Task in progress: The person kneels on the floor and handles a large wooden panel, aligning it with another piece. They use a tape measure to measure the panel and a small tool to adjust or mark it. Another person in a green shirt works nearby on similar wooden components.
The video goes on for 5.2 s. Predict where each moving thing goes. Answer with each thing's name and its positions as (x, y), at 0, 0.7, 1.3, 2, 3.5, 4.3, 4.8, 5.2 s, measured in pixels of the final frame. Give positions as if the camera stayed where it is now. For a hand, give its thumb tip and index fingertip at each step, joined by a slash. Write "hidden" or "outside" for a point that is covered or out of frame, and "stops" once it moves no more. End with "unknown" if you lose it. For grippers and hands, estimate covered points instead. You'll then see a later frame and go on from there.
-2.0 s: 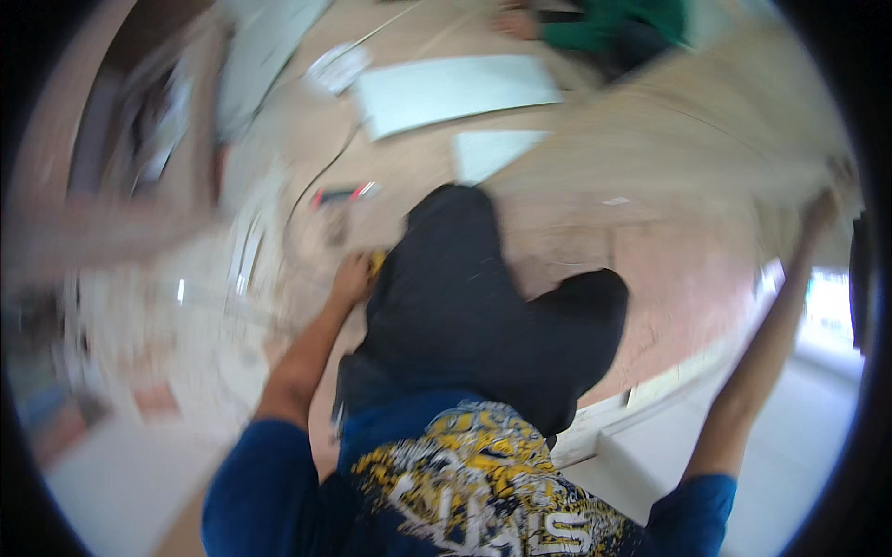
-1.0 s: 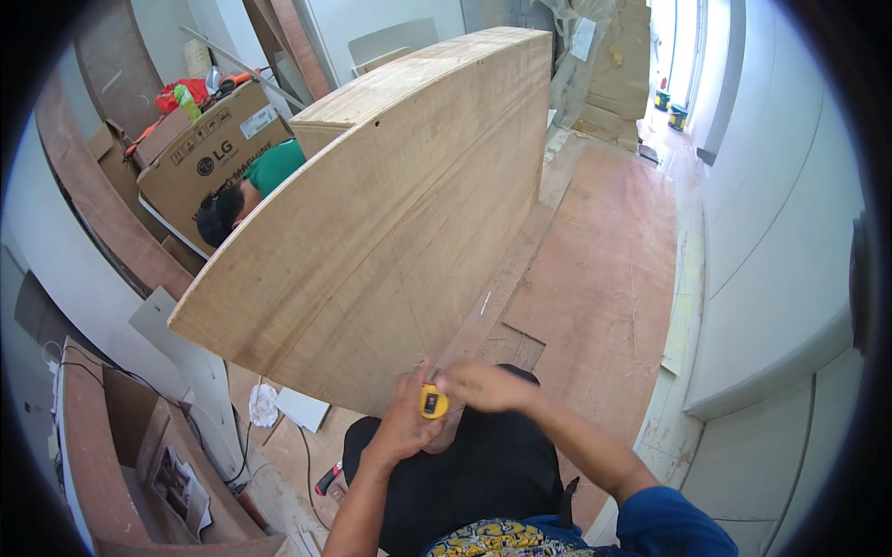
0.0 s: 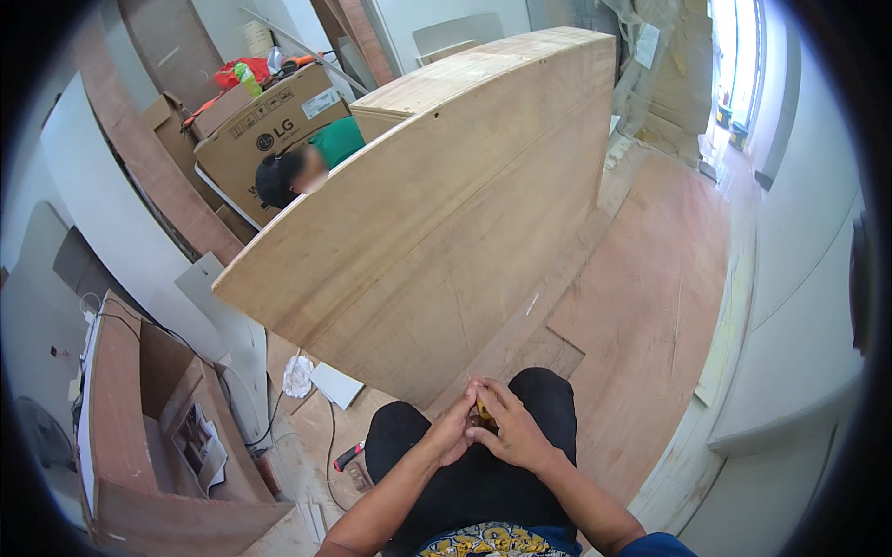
yellow tape measure: (482, 411) (472, 401) (450, 425) (55, 274) (347, 235) (257, 172) (249, 174) (249, 172)
left hand: (472, 388)/(485, 378) (488, 411)/(482, 393) (460, 444)/(467, 405) (59, 281)/(58, 257) unknown
right hand: (479, 419)/(479, 389) (498, 405)/(492, 386) (488, 423)/(491, 415) (578, 324)/(575, 321) (413, 359)/(420, 357) (413, 363)/(418, 359) (412, 365)/(417, 361) (409, 369)/(415, 362)

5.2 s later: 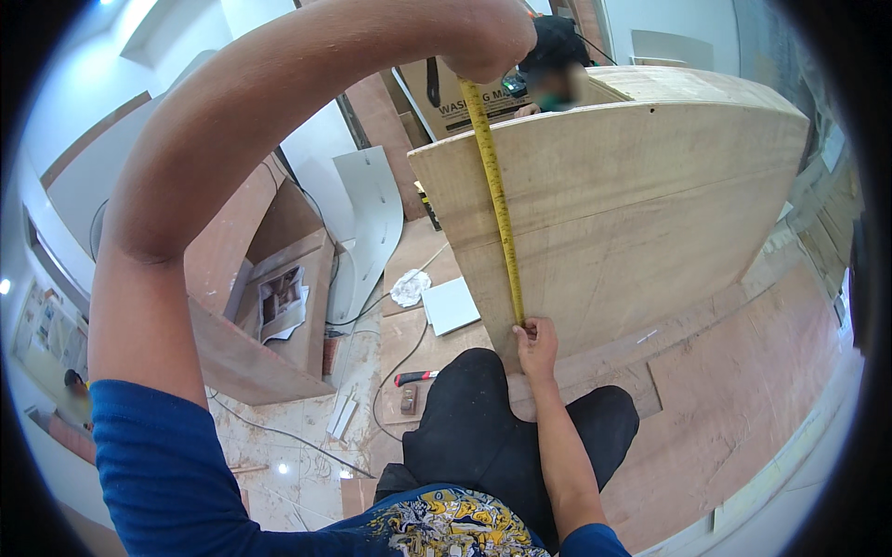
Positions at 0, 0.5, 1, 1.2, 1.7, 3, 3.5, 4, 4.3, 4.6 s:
yellow tape measure: (468, 84) (461, 76) (457, 71) (472, 68) (467, 71) (454, 81) (619, 244) (626, 204) (602, 30) (618, 25)
left hand: (490, 45)/(478, 43) (461, 51)/(459, 45) (459, 40)/(454, 23) (470, 40)/(466, 26) (468, 44)/(464, 35) (454, 43)/(453, 41) unknown
right hand: (519, 327)/(528, 324) (518, 326)/(528, 324) (513, 328)/(523, 324) (521, 325)/(531, 323) (523, 325)/(532, 323) (515, 326)/(526, 324) (610, 300)/(620, 300) (602, 299)/(609, 295) (607, 301)/(616, 297) (608, 301)/(617, 298)

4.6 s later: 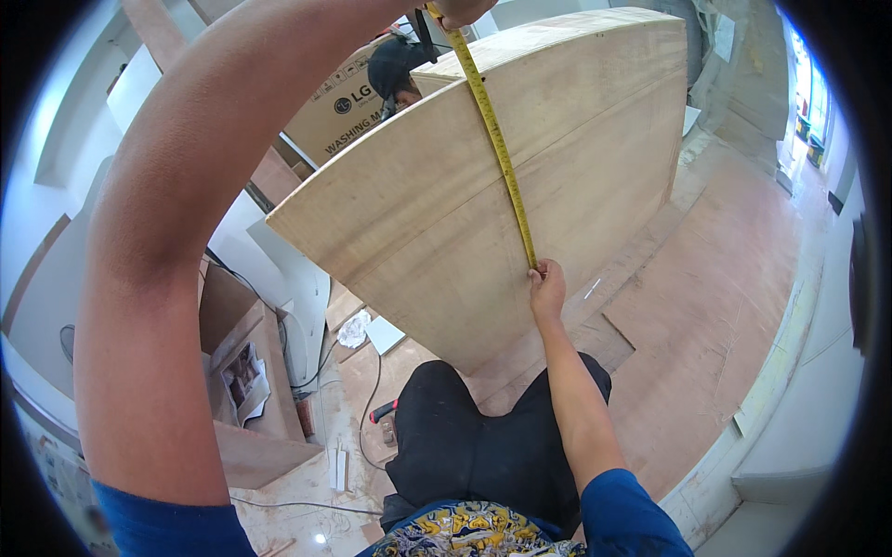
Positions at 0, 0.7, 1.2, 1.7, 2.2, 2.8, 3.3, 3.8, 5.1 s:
yellow tape measure: (438, 11) (432, 14) (439, 13) (436, 8) (428, 21) (432, 20) (431, 22) (423, 49) (424, 40)
left hand: (440, 14)/(439, 8) (435, 18)/(432, 11) (441, 22)/(443, 12) (438, 18)/(435, 12) (430, 22)/(427, 18) (430, 24)/(432, 18) (429, 26)/(433, 18) (429, 47)/(423, 29) (430, 83)/(435, 66)
right hand: (533, 272)/(541, 266) (529, 277)/(536, 270) (531, 276)/(537, 270) (524, 281)/(530, 274) (520, 285)/(526, 277) (520, 284)/(526, 279) (521, 284)/(526, 279) (513, 286)/(520, 280) (530, 281)/(536, 278)

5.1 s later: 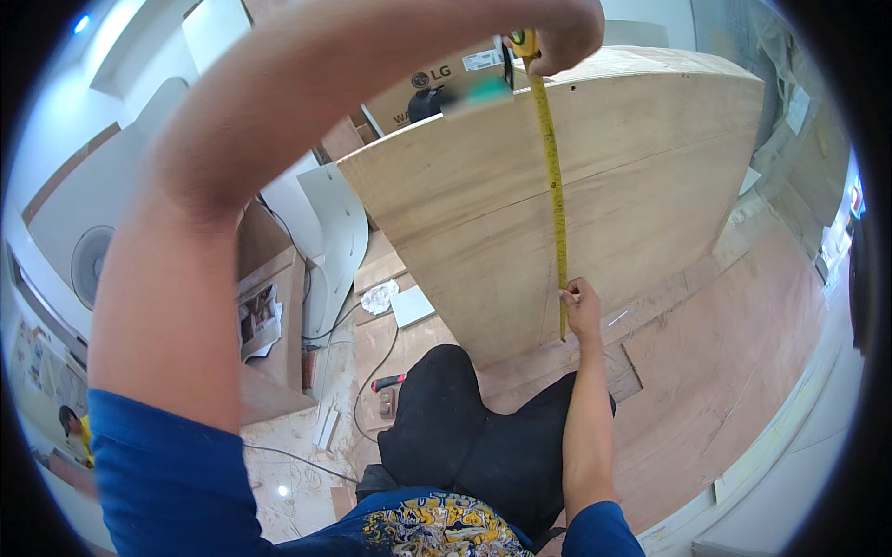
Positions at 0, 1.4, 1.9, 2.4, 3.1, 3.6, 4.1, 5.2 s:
yellow tape measure: (524, 42) (390, 424) (400, 437) (400, 437) hidden hidden hidden hidden
small wooden hand plane: (386, 402) (386, 402) (386, 402) (393, 390) (505, 346) (529, 348) (485, 360) (345, 151)
left hand: (521, 83)/(528, 69) (409, 425)/(397, 411) (402, 408)/(384, 399) (390, 401)/(372, 377) (494, 368)/(486, 319) (510, 362)/(512, 311) (455, 355)/(490, 350) (340, 173)/(353, 138)

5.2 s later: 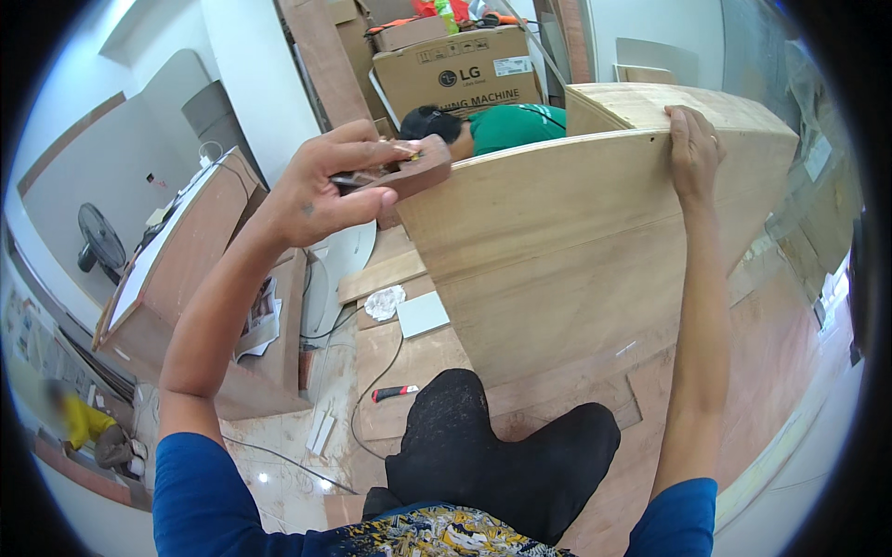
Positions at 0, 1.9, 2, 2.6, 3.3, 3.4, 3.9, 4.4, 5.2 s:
small wooden hand plane: (400, 170) (597, 118) (606, 115) (524, 117) (659, 114) (670, 83) (323, 122) (371, 297) (408, 233)
left hand: (393, 200)/(407, 152) (606, 134)/(613, 108) (612, 130)/(618, 107) (525, 131)/(522, 103) (661, 123)/(656, 97) (672, 78)/(660, 66) (300, 123)/(323, 117) (353, 292)/(371, 293) (390, 222)/(412, 222)
right hand: (678, 115)/(666, 110) (685, 120)/(689, 99) (688, 121)/(694, 99) (690, 124)/(687, 103) (684, 122)/(691, 98) (687, 124)/(696, 100) (658, 137)/(649, 122) (538, 175)/(534, 135) (409, 225)/(392, 190)

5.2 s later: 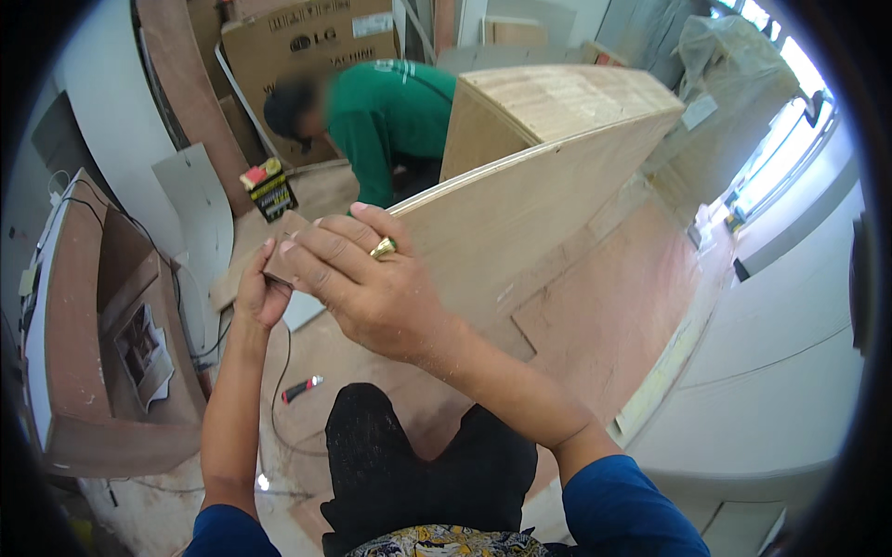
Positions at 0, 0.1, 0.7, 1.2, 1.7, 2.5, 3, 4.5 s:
small wooden hand plane: (286, 246) (276, 271) outside outside outside outside outside (40, 390)
left hand: (265, 240)/(287, 233) (261, 265)/(279, 256) outside/(239, 534) outside/(206, 550) outside outside unknown
right hand: (317, 282)/(292, 251) (325, 293)/(297, 260) (505, 224)/(484, 169) (506, 255)/(489, 188) (471, 270)/(466, 188) (460, 269)/(412, 205) (127, 536)/(117, 500) (105, 467)/(125, 487)

